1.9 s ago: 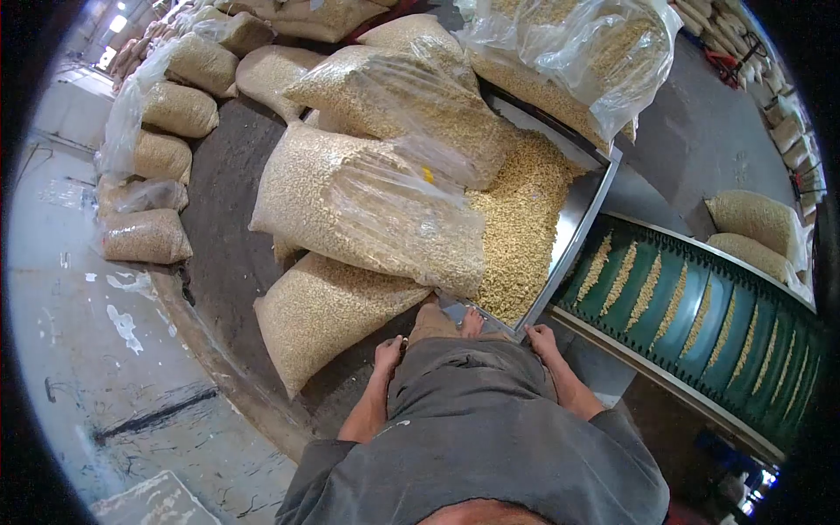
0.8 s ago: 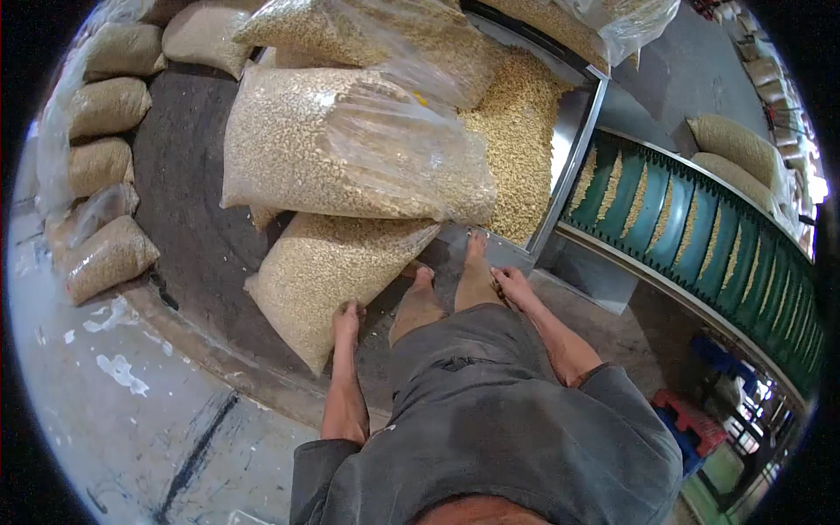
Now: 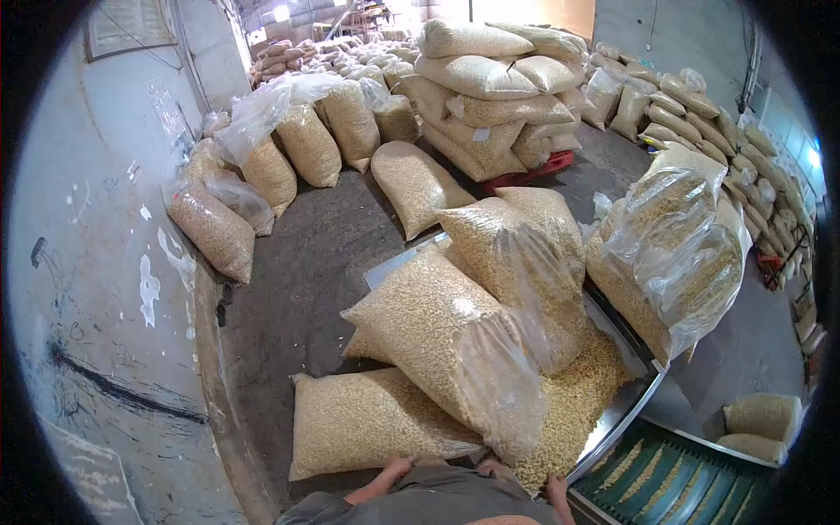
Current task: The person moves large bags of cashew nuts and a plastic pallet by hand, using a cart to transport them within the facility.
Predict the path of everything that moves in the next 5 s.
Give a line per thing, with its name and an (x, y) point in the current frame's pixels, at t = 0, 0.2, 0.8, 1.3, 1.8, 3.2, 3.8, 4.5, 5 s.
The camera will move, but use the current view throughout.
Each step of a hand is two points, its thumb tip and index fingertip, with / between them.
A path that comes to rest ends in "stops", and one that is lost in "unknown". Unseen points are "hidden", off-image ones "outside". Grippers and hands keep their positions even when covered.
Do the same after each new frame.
clear plastic cashew bag: (446, 341) (446, 341) (446, 341) (446, 341) (446, 341) (433, 346) (432, 360) stops
left hand: (413, 458)/(406, 465) (391, 446)/(390, 454) (407, 417)/(410, 423) (364, 462)/(366, 468) (385, 450)/(385, 455) (358, 292)/(351, 297) (357, 302)/(357, 305) (362, 364)/(365, 373) (365, 366)/(366, 376)
right hand: (549, 471)/(545, 480) (540, 480)/(536, 489) (536, 503)/(532, 512) (525, 471)/(523, 478) (514, 436)/(512, 446) (433, 297)/(445, 281) (430, 296)/(443, 281) (441, 318)/(444, 300) (442, 317)/(445, 300)

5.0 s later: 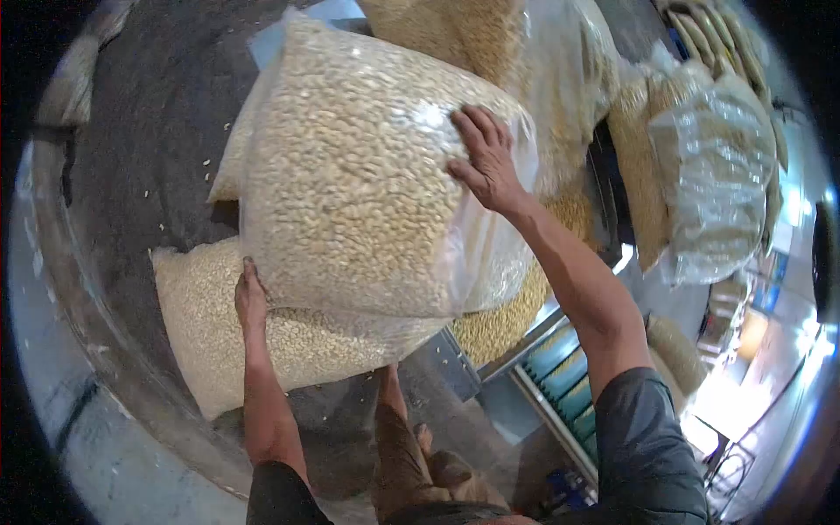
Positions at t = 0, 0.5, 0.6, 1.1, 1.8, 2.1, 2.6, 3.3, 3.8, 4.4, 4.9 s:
clear plastic cashew bag: (374, 184) (308, 171) (302, 169) (303, 184) (334, 216) (331, 203) (326, 197) (392, 248) (506, 348) (492, 347) (453, 330)
left hand: (245, 262)/(253, 267) (238, 269)/(248, 273) (238, 269)/(247, 272) (238, 268)/(241, 269) (247, 279)/(253, 267) (244, 272)/(251, 265) (245, 271)/(251, 263) (248, 274)/(257, 263) (288, 335)/(290, 329) (326, 353)/(310, 355) (328, 353)/(322, 359)
right hand: (446, 166)/(456, 115) (327, 55)/(357, 28) (298, 50)/(334, 27) (288, 37)/(302, 25) (449, 95)/(474, 82) (410, 59)/(429, 45) (360, 21)/(367, 33) (473, 90)/(432, 113) (561, 419)/(535, 453) (560, 422)/(542, 395) (539, 440)/(559, 381)

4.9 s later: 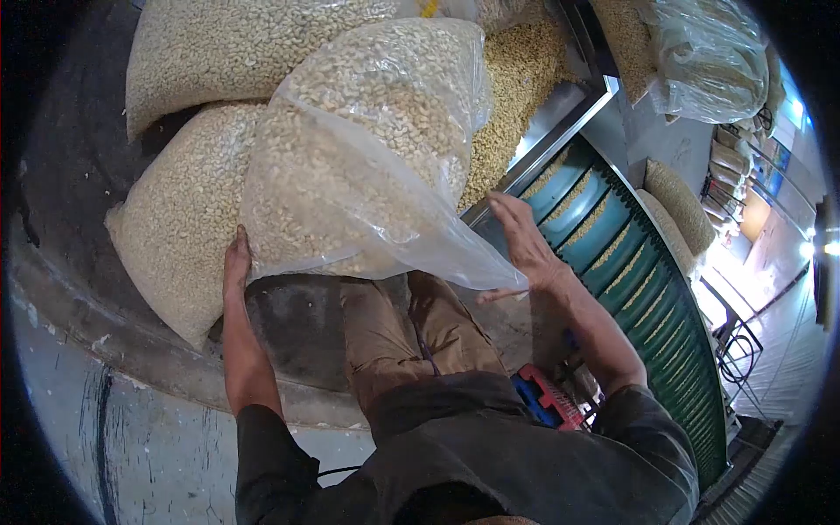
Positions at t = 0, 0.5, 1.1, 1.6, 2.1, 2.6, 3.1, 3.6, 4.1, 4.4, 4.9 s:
clear plastic cashew bag: (361, 157) (373, 142) (490, 236) (597, 320) (567, 250) (540, 204) (491, 157) (441, 114) (476, 155) (493, 205) (469, 160)
left hand: (241, 225)/(249, 236) (256, 233)/(256, 254) (384, 355)/(362, 359) (504, 396)/(475, 403) (490, 323)/(463, 305) (446, 256)/(416, 229) (411, 229)/(412, 184) (396, 238)/(394, 232) (359, 252)/(364, 245) (388, 305)/(384, 302) (388, 186)/(377, 185)
right hand: (482, 288)/(494, 197) (369, 296)/(364, 282) (520, 322)/(502, 310) (607, 373)/(599, 381) (574, 304)/(560, 308) (570, 246)/(561, 234) (504, 235)/(532, 196) (414, 224)/(409, 214) (486, 227)/(464, 218) (495, 283)/(477, 269) (485, 187)/(466, 170)

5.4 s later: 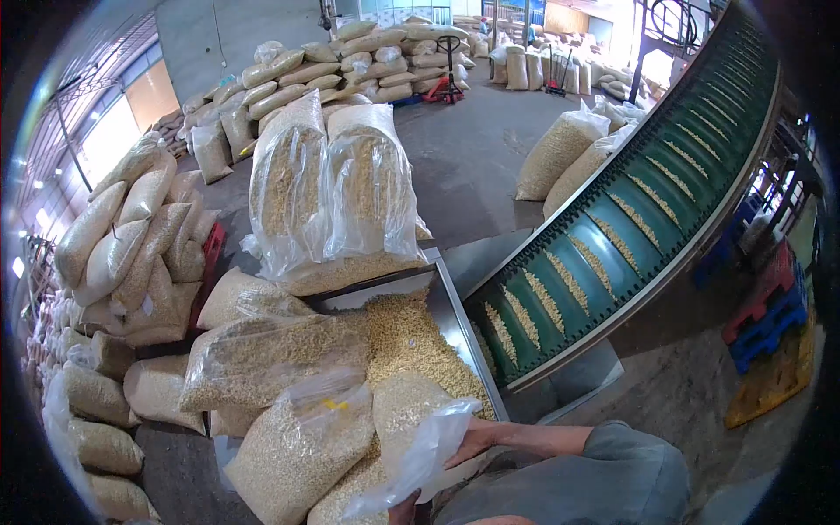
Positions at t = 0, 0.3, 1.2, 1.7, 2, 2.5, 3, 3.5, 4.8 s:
clear plastic cashew bag: (420, 440) (400, 445) (376, 447) (372, 442) (384, 456) (388, 447) (398, 455) (396, 430) (402, 448)
left hand: (415, 485)/(418, 488) (392, 481)/(395, 483) (358, 503)/(367, 498) (376, 494)/(365, 486) (374, 502)/(369, 497) (378, 481)/(372, 475) (392, 480)/(386, 473) (365, 430)/(366, 424) (392, 462)/(386, 457)
right hand: (447, 464)/(427, 437) (434, 449)/(424, 427) (388, 454)/(392, 458) (360, 448)/(360, 447) (367, 476)/(367, 473) (374, 476)/(373, 472) (502, 437)/(505, 432) (524, 463)/(525, 465) (538, 447)/(540, 450)

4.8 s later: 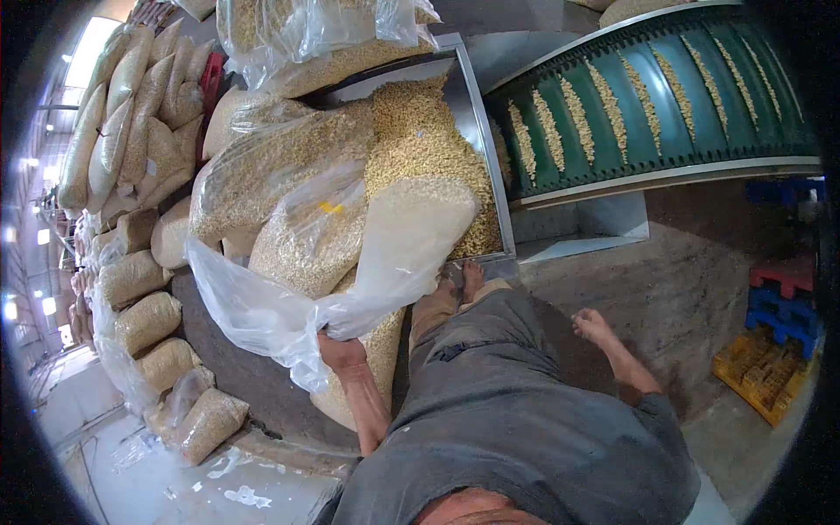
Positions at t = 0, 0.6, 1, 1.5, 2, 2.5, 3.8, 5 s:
clear plastic cashew bag: (361, 289) (337, 284) (307, 241) (323, 227) (250, 267) (316, 243) (249, 357) (293, 489)
left hand: (340, 316)/(333, 304) (275, 309)/(279, 292) (260, 254)/(263, 240) (301, 240)/(294, 234) (289, 272)/(272, 267) (333, 254)/(321, 228) (446, 466)/(450, 461) (312, 495)/(310, 489)
right hand: (573, 317)/(574, 320) (571, 308)/(571, 312) (524, 261)/(526, 266) (507, 296)/(507, 299) (500, 287)/(503, 289) (372, 242)/(361, 217) (278, 366)/(268, 352) (295, 495)/(283, 491)

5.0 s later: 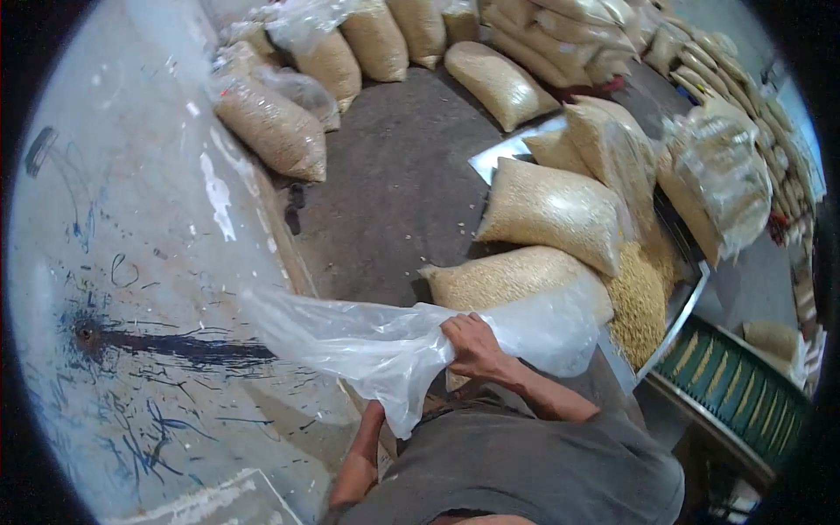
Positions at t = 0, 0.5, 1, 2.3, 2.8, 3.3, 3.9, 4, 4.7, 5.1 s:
clear plastic cashew bag: (420, 341) (289, 222) (290, 112) outside outside outside outside outside outside outside
left hand: (414, 379)/(412, 367) (341, 289)/(350, 277) (316, 155)/(323, 149) (344, 7)/(353, 10) outside outside outside outside (409, 6)/(412, 8) (427, 16)/(428, 20)
right hand: (446, 359)/(444, 332) (343, 278)/(346, 234) (350, 190)/(369, 163) (347, 20)/(349, 15) (395, 1)/outside (397, 17)/(406, 17) (400, 20)/(410, 24) (399, 20)/(409, 25) (419, 31)/(424, 38) (414, 53)/(414, 60)

